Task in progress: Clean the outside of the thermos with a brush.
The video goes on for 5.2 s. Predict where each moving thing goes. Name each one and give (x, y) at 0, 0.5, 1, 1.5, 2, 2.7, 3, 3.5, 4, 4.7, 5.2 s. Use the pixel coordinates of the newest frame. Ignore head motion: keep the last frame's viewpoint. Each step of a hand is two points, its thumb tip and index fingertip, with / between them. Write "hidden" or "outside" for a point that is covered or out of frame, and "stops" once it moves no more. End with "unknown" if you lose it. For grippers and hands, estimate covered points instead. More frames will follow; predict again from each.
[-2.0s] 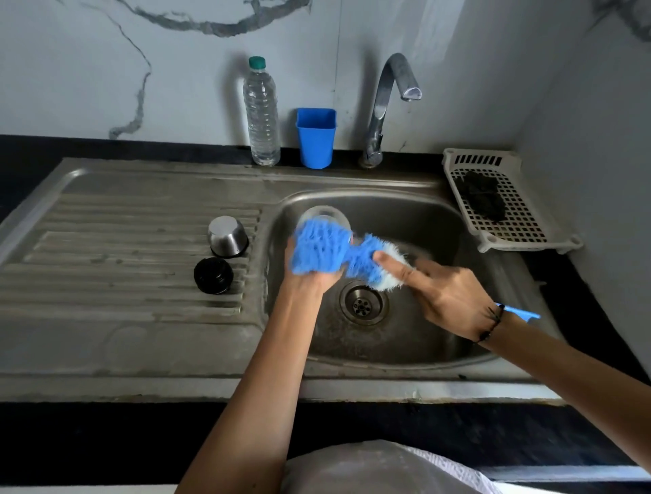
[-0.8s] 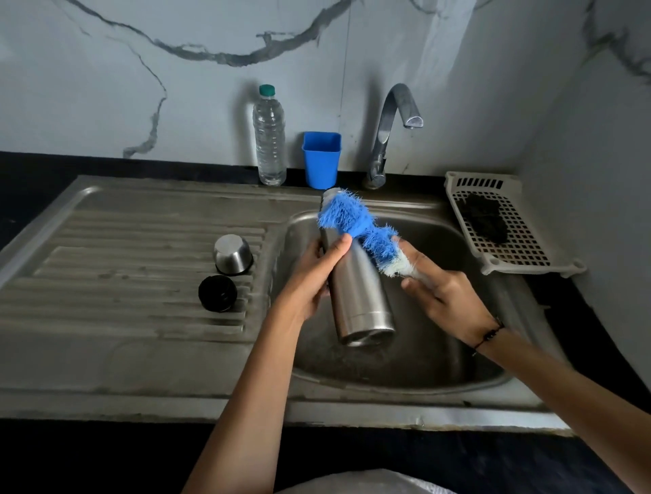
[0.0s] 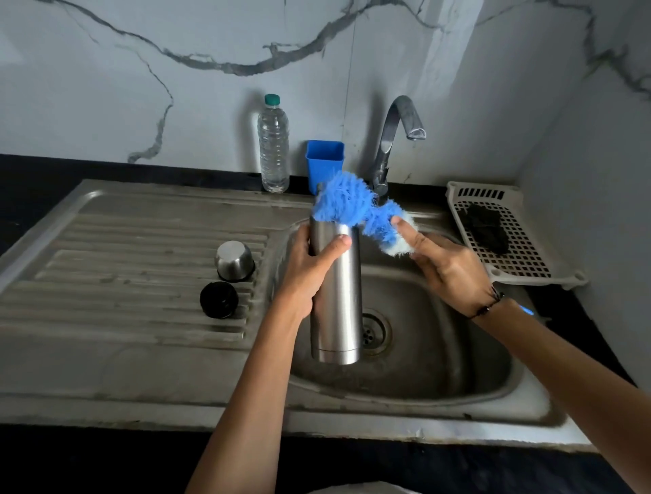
stainless steel thermos: (336, 280) (330, 287) (337, 286) (337, 294) (327, 282) (327, 285) (325, 285) (329, 287) (333, 288) (327, 285) (329, 282)
blue and white bottle brush: (405, 236) (417, 230) (415, 224) (398, 235) (403, 239) (387, 239) (390, 228) (395, 247) (398, 240) (407, 250) (402, 237)
left hand: (354, 240)/(337, 221) (350, 249)/(333, 232) (333, 239)/(337, 241) (343, 246)/(341, 241) (325, 225)/(330, 240) (314, 231)/(349, 251) (312, 227)/(345, 244) (318, 230)/(348, 245) (312, 229)/(356, 249) (310, 223)/(354, 251) (306, 221)/(355, 248)
right hand: (414, 251)/(400, 212) (429, 241)/(412, 203) (425, 239)/(409, 199) (407, 244)/(393, 204) (411, 251)/(397, 213) (393, 255)/(386, 211) (397, 244)/(393, 199) (397, 260)/(392, 216) (400, 256)/(403, 213) (409, 267)/(406, 228) (397, 252)/(399, 211)

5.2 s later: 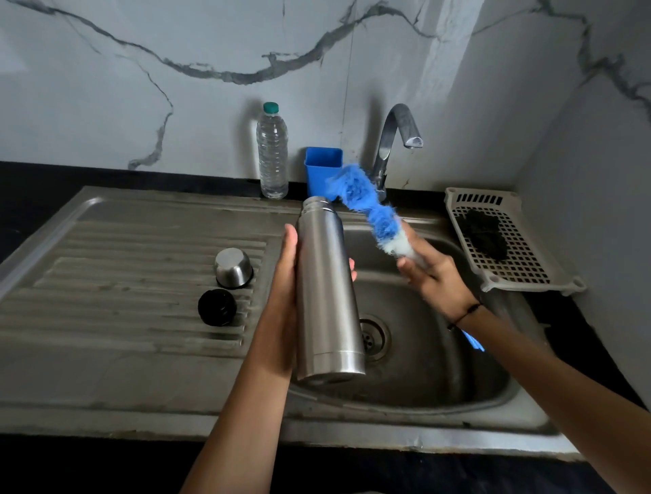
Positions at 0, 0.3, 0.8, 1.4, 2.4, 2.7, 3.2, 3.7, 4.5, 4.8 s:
stainless steel thermos: (327, 290) (325, 291) (325, 292) (343, 296) (325, 288) stops
blue and white bottle brush: (399, 244) (402, 252) (397, 240) (401, 267) (400, 256) (392, 270) (394, 260) (397, 259) (393, 252) (378, 263)
left hand: (303, 229)/(352, 256) (305, 231)/(346, 246) (312, 225)/(353, 245) (334, 231)/(359, 259) (311, 232)/(350, 253) (307, 233)/(346, 248) (302, 229)/(324, 245) (313, 237)/(346, 254) (301, 224)/(345, 247) (319, 232)/(327, 241)
right hand: (395, 260)/(396, 219) (399, 267)/(399, 229) (392, 257)/(392, 221) (398, 282)/(399, 242) (397, 270)/(399, 232) (391, 284)/(390, 244) (391, 271)/(399, 236) (395, 273)/(398, 236) (391, 265)/(396, 229) (378, 278)/(388, 238)

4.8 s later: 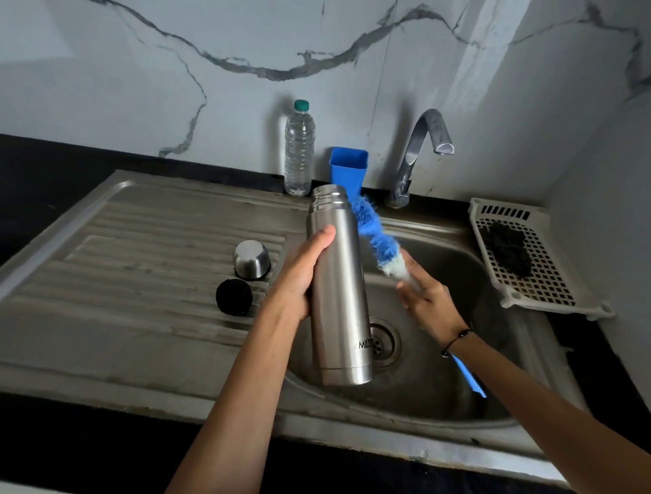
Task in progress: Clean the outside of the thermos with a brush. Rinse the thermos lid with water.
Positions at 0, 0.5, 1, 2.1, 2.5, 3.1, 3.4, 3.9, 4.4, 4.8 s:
stainless steel thermos: (339, 287) (260, 283) (195, 300) (181, 313) stops
blue and white bottle brush: (397, 268) (337, 258) (298, 257) (314, 267) (382, 225) (384, 127) (371, 141) (371, 151) (370, 150) (385, 137)
left hand: (343, 231)/(348, 241) (284, 250)/(247, 225) (221, 289)/(154, 256) (261, 297)/(219, 279) (330, 262)/(321, 248) (352, 179)/(345, 175) (346, 185)/(342, 182) (348, 202)/(345, 198) (353, 205)/(350, 201) (326, 234)/(313, 218)
right hand: (396, 283)/(410, 244) (333, 271)/(336, 233) (290, 271)/(293, 230) (304, 279)/(320, 232) (394, 238)/(382, 198) (400, 121)/(397, 121) (387, 132)/(386, 132) (385, 145)/(393, 144) (381, 147)/(384, 130) (345, 192)/(346, 190)

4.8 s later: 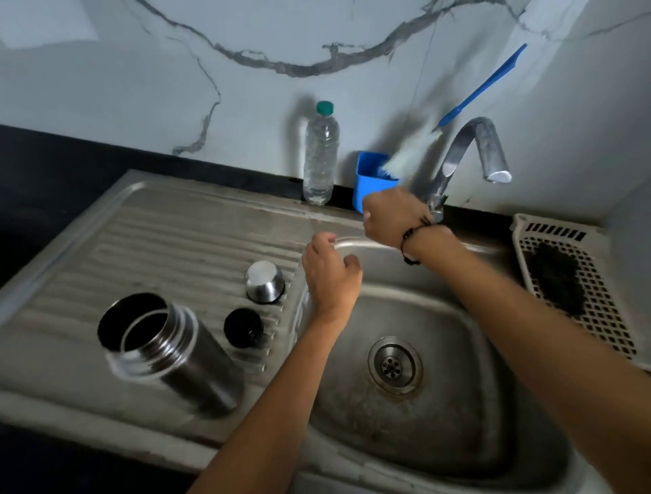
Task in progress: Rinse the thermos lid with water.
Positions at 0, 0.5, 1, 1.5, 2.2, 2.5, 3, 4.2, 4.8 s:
steel cup-shaped thermos lid: (264, 282) (318, 270) (380, 255) (417, 261) (424, 269) (442, 270) (453, 259) (446, 254) (449, 253)
left hand: (347, 259)/(333, 240) (292, 275)/(264, 253) (379, 241)/(376, 243) (408, 246)/(417, 253) (418, 253)/(425, 258) (433, 251)/(440, 254) (446, 229)/(455, 237) (447, 230)/(455, 248) (443, 242)/(452, 250)
right hand: (371, 214)/(372, 210) (354, 298)/(344, 300) (419, 249)/(417, 244) (439, 200)/(440, 209) (451, 220)/(446, 223) (448, 249)/(426, 257) (459, 232)/(440, 236) (458, 221)/(423, 247) (448, 232)/(419, 263)

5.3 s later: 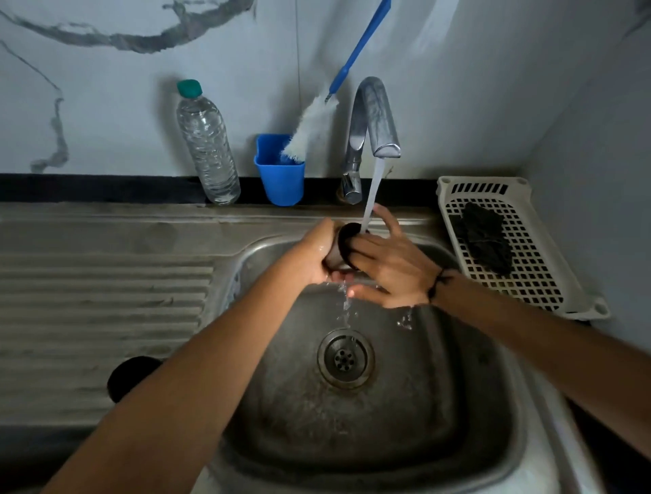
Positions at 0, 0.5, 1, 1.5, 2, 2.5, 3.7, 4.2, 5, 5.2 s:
steel cup-shaped thermos lid: (344, 247) (353, 247) (350, 258) (365, 250) (352, 260) (358, 251) (362, 240) (359, 234) stops
left hand: (348, 230)/(365, 241) (339, 236)/(347, 246) (337, 249)/(357, 253) (313, 262)/(333, 269) (313, 263)/(328, 269) (315, 264)/(329, 269) (324, 267)/(345, 271) (328, 269)/(347, 272) (349, 218)/(363, 237) (347, 201)/(357, 207)
right hand: (342, 280)/(343, 259) (339, 274)/(327, 266) (355, 274)/(356, 278) (368, 288)/(359, 279) (362, 285)/(350, 272) (358, 280)/(349, 273) (365, 264)/(364, 263) (358, 259)/(356, 262) (357, 220)/(337, 249) (366, 207)/(337, 225)

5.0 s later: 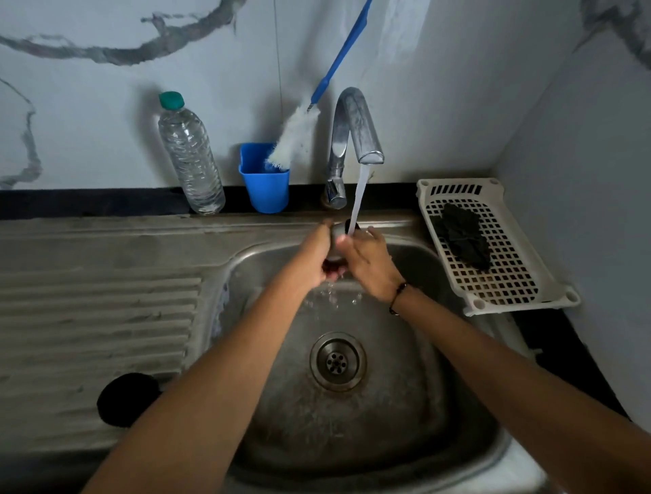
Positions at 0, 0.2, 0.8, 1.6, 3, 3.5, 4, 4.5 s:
steel cup-shaped thermos lid: (344, 238) (344, 238) (328, 245) (352, 244) (351, 246) (348, 256) (349, 252) (313, 320)
left hand: (335, 223)/(350, 241) (333, 207)/(343, 212) (308, 236)/(325, 235) (309, 265)/(328, 270) (317, 285)/(328, 276) (324, 265)/(339, 264) (324, 251)/(338, 266) (253, 327)/(258, 324)
right hand: (344, 224)/(326, 253) (352, 212)/(325, 230) (338, 255)/(325, 252) (362, 275)/(343, 261) (354, 262)/(346, 259) (371, 245)/(358, 233) (333, 272)/(347, 234) (301, 335)/(313, 318)

